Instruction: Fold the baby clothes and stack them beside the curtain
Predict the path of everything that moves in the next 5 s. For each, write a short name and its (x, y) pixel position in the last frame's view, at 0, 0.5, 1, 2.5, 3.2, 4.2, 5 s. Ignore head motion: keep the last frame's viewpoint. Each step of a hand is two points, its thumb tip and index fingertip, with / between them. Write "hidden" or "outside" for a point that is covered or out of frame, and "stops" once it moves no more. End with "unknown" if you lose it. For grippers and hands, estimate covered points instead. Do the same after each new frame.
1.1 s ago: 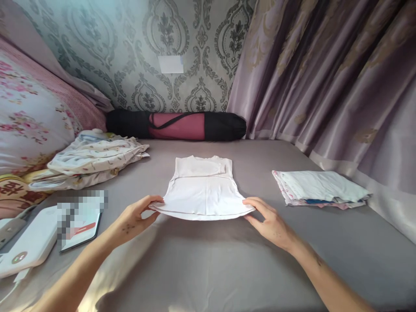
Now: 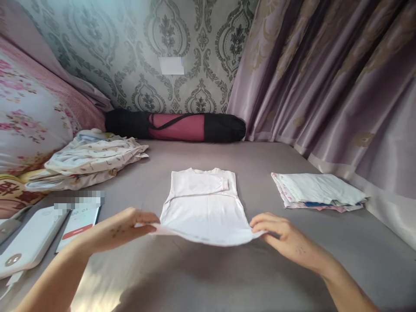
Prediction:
white baby shirt: (203, 206) (203, 189) stops
left hand: (155, 229)/(155, 234) (172, 176)/(170, 180) (175, 177)/(176, 177) (201, 185)/(200, 176) (203, 183)/(200, 176) (191, 181)/(182, 174) (188, 179)/(183, 172)
right hand: (261, 231)/(254, 238) (239, 176)/(236, 178) (234, 175)/(235, 177) (203, 187)/(200, 176) (206, 185)/(204, 175) (219, 180)/(226, 173) (221, 180)/(225, 172)

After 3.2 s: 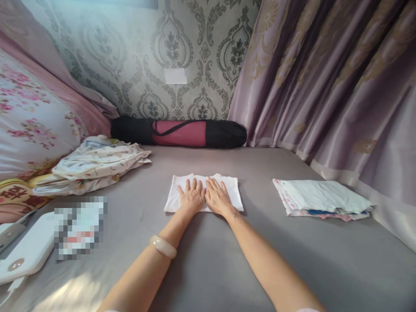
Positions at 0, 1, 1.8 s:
left hand: (204, 189)/(201, 182) (192, 186)/(183, 179) (190, 185)/(184, 177)
right hand: (207, 190)/(206, 181) (220, 186)/(227, 179) (222, 186)/(227, 178)

